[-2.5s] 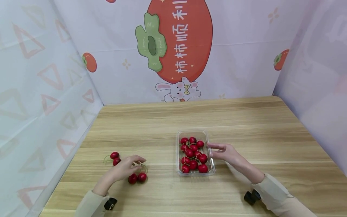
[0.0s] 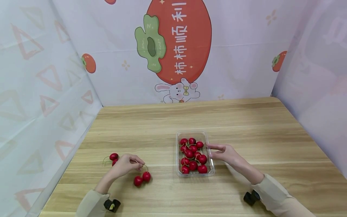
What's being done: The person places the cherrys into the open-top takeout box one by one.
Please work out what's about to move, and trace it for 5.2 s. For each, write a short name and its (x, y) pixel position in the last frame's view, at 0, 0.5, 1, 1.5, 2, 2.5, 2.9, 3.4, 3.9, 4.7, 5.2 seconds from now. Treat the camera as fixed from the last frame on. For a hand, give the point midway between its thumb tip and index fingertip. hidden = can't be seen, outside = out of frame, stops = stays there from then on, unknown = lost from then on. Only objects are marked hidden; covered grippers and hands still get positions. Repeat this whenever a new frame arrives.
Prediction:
pair of red cherries joined at the stems: (142, 179) (148, 171) (156, 161) (168, 157) (177, 154) (185, 154) (188, 157) (190, 159) (193, 161) stops
left hand: (142, 166) (145, 158) (150, 150) (161, 145) (171, 142) (178, 143) (182, 146) (184, 150) (184, 151) (175, 150) (165, 151)

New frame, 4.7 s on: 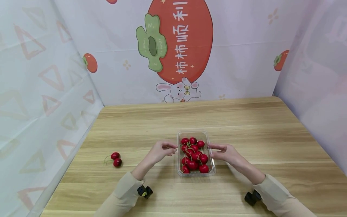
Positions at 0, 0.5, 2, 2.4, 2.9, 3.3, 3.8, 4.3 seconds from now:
left hand: (176, 150) (166, 150) (127, 157) (115, 160) (106, 161) (103, 163) (105, 164) (105, 165)

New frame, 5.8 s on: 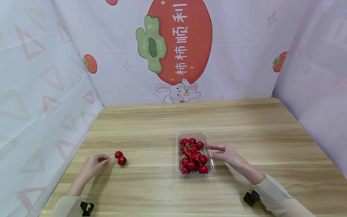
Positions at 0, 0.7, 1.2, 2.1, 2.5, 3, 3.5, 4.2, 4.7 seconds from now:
pair of red cherries joined at the stems: (120, 158) (131, 151) (141, 147) (164, 138) (172, 136) (183, 136) (191, 139) (196, 144) (197, 146)
left hand: (108, 161) (120, 153) (130, 148) (154, 137) (163, 135) (174, 135) (184, 136) (191, 140) (192, 142)

